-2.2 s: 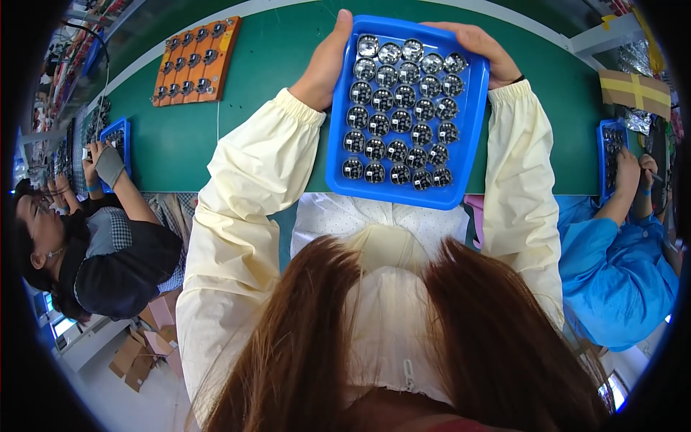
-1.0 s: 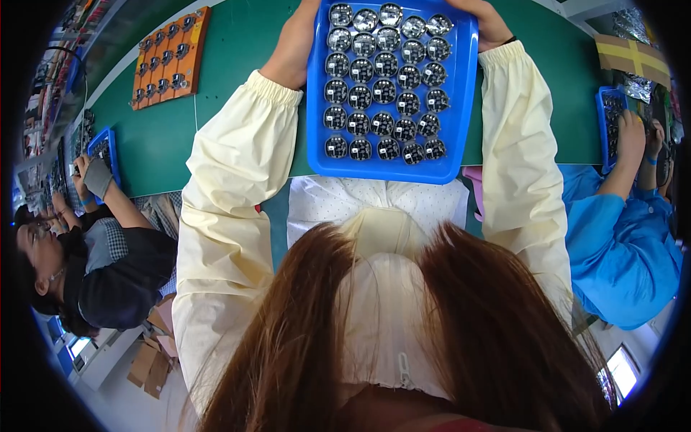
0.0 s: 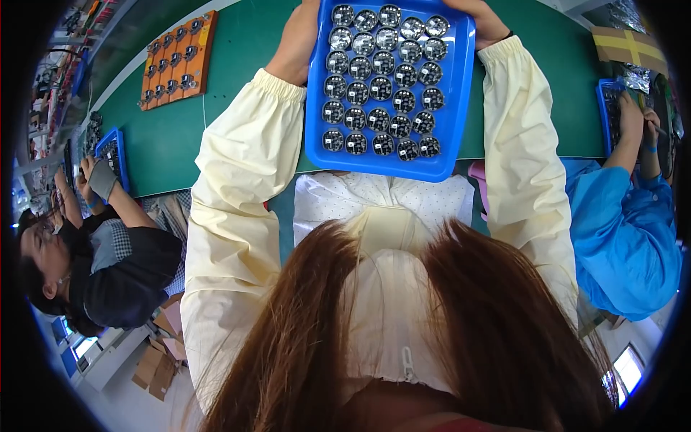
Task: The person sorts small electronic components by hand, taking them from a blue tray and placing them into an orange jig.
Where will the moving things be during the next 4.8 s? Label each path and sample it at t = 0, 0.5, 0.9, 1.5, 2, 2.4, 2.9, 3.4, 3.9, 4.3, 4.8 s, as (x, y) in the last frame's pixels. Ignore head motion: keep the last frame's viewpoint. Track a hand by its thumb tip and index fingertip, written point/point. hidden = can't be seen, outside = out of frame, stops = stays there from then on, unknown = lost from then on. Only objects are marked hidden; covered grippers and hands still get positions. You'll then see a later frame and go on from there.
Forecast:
blue plastic tray of round components: (388, 82) (406, 70) (400, 82) (252, 8) outside (188, 10) (167, 47) stops
small round electronic component: hidden hidden hidden (85, 41) (85, 41) (85, 41) (85, 41) (85, 41) (79, 30) hidden outside
left hand: outside/(370, 9) outside outside (416, 17)/(422, 6) (393, 12)/outside outside outside outside outside outside outside
right hand: outside outside (457, 11)/outside outside outside outside (219, 12)/(219, 8) (242, 28)/outside (240, 6)/outside outside (418, 23)/outside

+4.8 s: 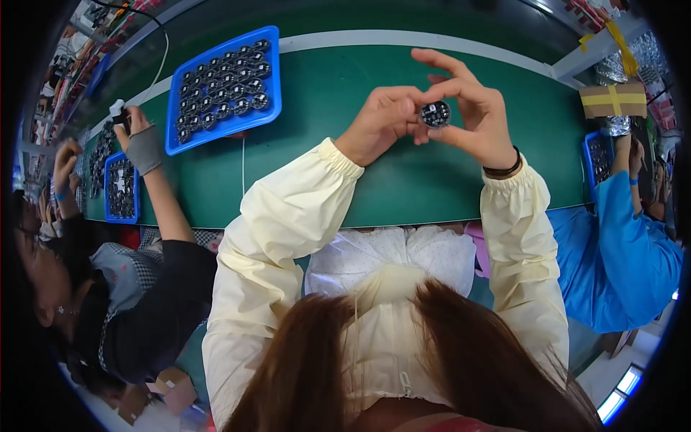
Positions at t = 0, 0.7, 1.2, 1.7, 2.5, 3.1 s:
small round electronic component: (435, 114) (480, 132) (475, 132) (476, 124) (459, 91) (465, 88)
left hand: (408, 97)/(430, 106) (450, 155)/(447, 147) (453, 154)/(449, 149) (450, 146)/(448, 141) (436, 117)/(430, 116) (437, 136)/(435, 139)
right hand: (434, 132)/(425, 99) (463, 153)/(443, 140) (469, 158)/(444, 142) (467, 151)/(431, 114) (459, 102)/(441, 86) (446, 84)/(436, 80)

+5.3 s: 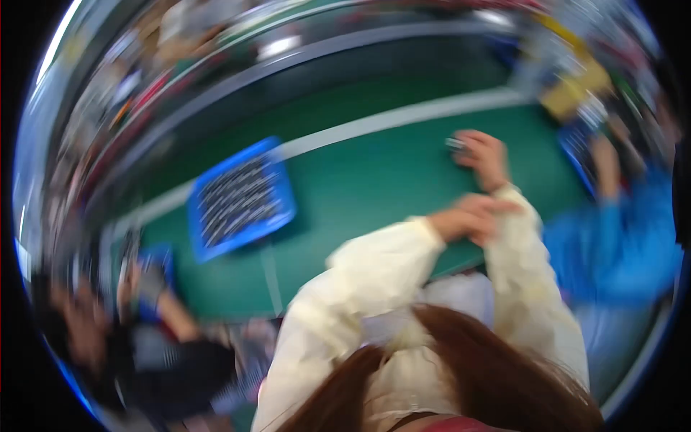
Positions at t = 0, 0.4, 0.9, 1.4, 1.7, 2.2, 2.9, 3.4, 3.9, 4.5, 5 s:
small round electronic component: (456, 145) (559, 183) (565, 178) (565, 176) (566, 175) hidden hidden hidden hidden hidden hidden
blue tray of components with white liner: hidden (582, 87) (582, 87) (582, 87) (582, 87) (582, 87) (582, 87) (508, 54) (497, 56) (478, 145) (473, 205)
left hand: (506, 242)/(529, 221) (498, 207)/(507, 202) (490, 199)/(498, 194) (489, 193)/(498, 189) (489, 191)/(499, 187) (494, 188)/(499, 183) (456, 151)/(455, 147) (459, 154)/(458, 149) (450, 142)/(452, 144) (347, 103)/(390, 98) (339, 152)/(391, 139)
right hand: (468, 138)/(461, 135) (563, 178)/(560, 176) (568, 176)/(570, 175) (565, 177)/(569, 174) (563, 187)/(571, 182) (516, 211)/(521, 201) (502, 81)/(499, 81) (505, 72)/(506, 74) (495, 77)/(496, 77) (496, 144)/(477, 131) (501, 175)/(480, 170)

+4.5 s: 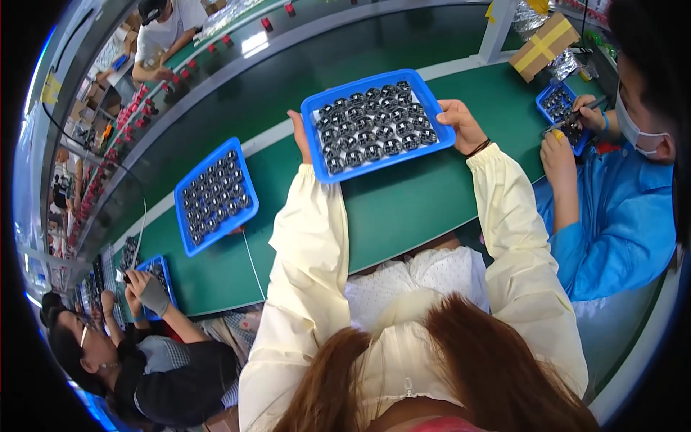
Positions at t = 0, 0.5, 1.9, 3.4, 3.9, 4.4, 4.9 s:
blue tray of components with white liner: (375, 125) (371, 187) (459, 142) (482, 110) stops
left hand: (286, 110)/(328, 95) (280, 157)/(330, 134) (380, 147)/(390, 138) (435, 197)/(433, 168) (442, 211)/(443, 178) (432, 205)/(437, 178) (419, 209)/(430, 187)
right hand: (438, 118)/(419, 109) (445, 147)/(425, 147) (463, 141)/(462, 127) (453, 176)/(456, 154) (461, 179)/(457, 172) (435, 215)/(438, 200) (419, 235)/(423, 221)

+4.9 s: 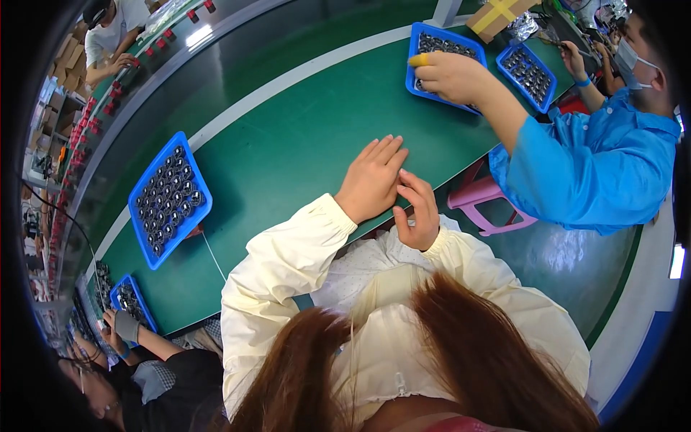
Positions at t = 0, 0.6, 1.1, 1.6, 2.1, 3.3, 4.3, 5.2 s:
small round electronic component: hidden (385, 61) (385, 61) (385, 61) (385, 61) (287, 183) (170, 296) (157, 280)
left hand: (394, 177)/(404, 152) (378, 196)/(381, 176) (381, 197)/(382, 180) (372, 150)/(367, 126) (372, 71)/(349, 37) (293, 203)/(252, 169) (197, 307)/(158, 302) (174, 282)/(148, 291)
right hand: (398, 204)/(402, 187) (385, 206)/(382, 188) (399, 176)/(395, 159) (406, 96)/(416, 63) (395, 76)/(413, 39) (330, 201)/(314, 139) (207, 291)/(162, 251) (171, 281)/(146, 249)

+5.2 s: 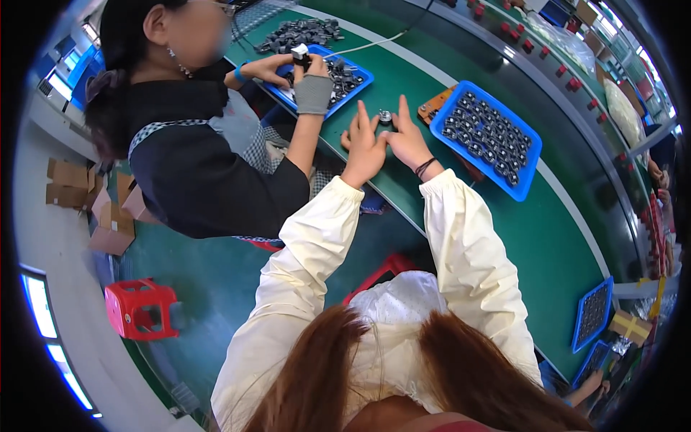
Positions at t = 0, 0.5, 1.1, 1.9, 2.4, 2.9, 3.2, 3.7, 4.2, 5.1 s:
left hand: (383, 136)/(358, 103) (383, 136)/(357, 104) (559, 252)/(579, 211) (570, 268)/(569, 267) (567, 261)/(560, 262) (564, 265)/(564, 264) (561, 266)/(560, 265) (564, 266)/(564, 265) (558, 268)/(561, 269) (567, 246)/(563, 251)
right hand: (383, 133)/(405, 95) (396, 159)/(403, 113) (563, 262)/(586, 215) (575, 262)/(577, 231) (571, 250)/(566, 238) (569, 249)/(565, 245) (569, 250)/(566, 243) (568, 247)/(566, 242) (568, 250)/(565, 244) (555, 238)/(556, 232)

